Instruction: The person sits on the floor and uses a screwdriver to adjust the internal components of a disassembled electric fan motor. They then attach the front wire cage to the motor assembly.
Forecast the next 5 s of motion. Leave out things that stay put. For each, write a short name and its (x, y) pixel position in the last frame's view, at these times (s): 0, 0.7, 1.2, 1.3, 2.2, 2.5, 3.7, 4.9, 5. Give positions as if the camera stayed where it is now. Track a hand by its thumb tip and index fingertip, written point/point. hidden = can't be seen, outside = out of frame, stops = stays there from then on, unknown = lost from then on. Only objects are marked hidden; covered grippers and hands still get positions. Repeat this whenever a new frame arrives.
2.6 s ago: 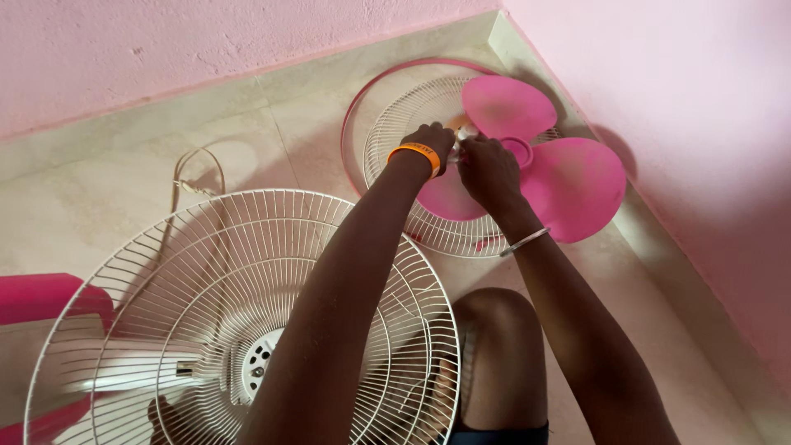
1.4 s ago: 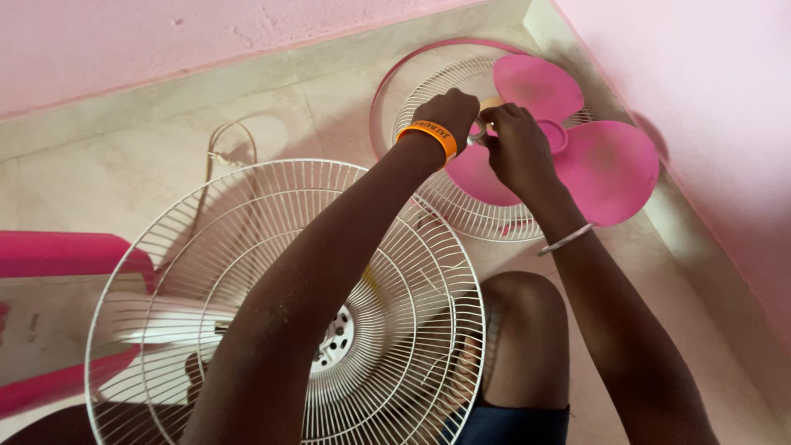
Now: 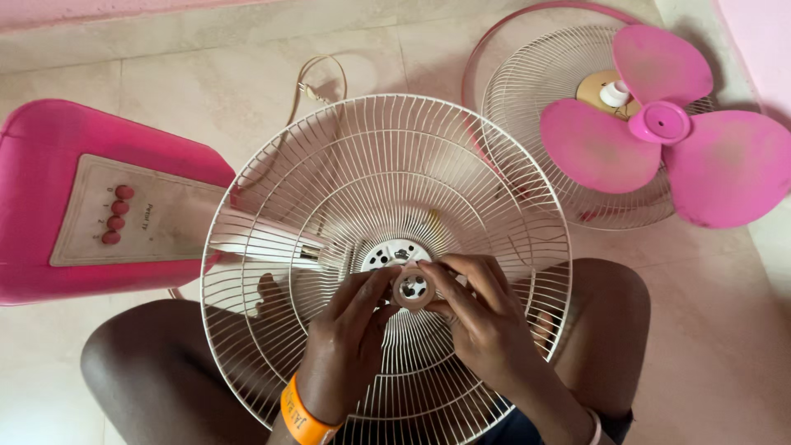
white plastic locking nut: (413, 288) (403, 284) (404, 282) (404, 282) stops
pink table fan body with white rear grille: (253, 237) (253, 237) (253, 237) (253, 237) (243, 245) (240, 248) stops
left hand: (390, 303)/(396, 266) (380, 300)/(385, 265) (386, 301)/(386, 272) (386, 300)/(384, 273) (387, 302)/(389, 260) (389, 298)/(392, 258) (384, 290)/(390, 263) (382, 282)/(386, 261) (384, 280)/(385, 259)
right hand: (435, 300)/(419, 263) (438, 287)/(413, 263) (437, 285)/(411, 262) (440, 286)/(411, 262) (430, 289)/(408, 262) (419, 300)/(408, 266) (409, 302)/(412, 272) stops

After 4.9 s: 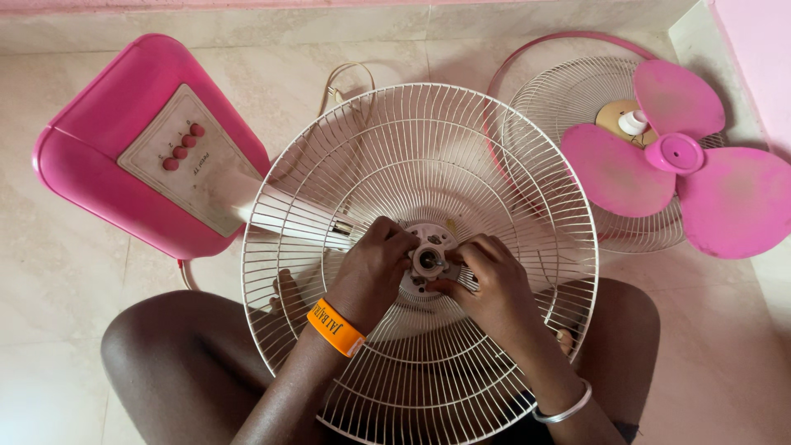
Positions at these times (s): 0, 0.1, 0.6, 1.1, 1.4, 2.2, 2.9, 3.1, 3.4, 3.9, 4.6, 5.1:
right hand: (437, 289)/(449, 264) (436, 289)/(449, 263) (436, 286)/(440, 248) (432, 285)/(445, 256) (433, 287)/(448, 261) (440, 282)/(449, 268) (438, 285)/(440, 254) (439, 284)/(442, 257) (435, 286)/(446, 263) stops

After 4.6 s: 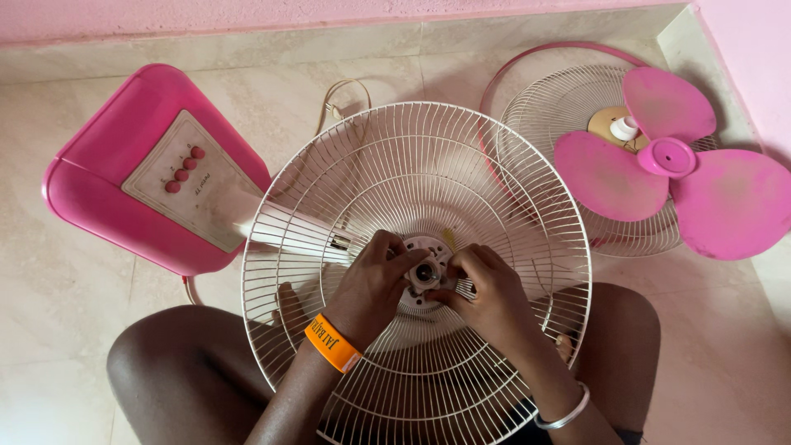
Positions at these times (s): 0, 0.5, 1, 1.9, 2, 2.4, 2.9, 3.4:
left hand: (405, 281)/(425, 252) (404, 278)/(406, 251) (405, 274)/(406, 261) (411, 287)/(416, 255) stops

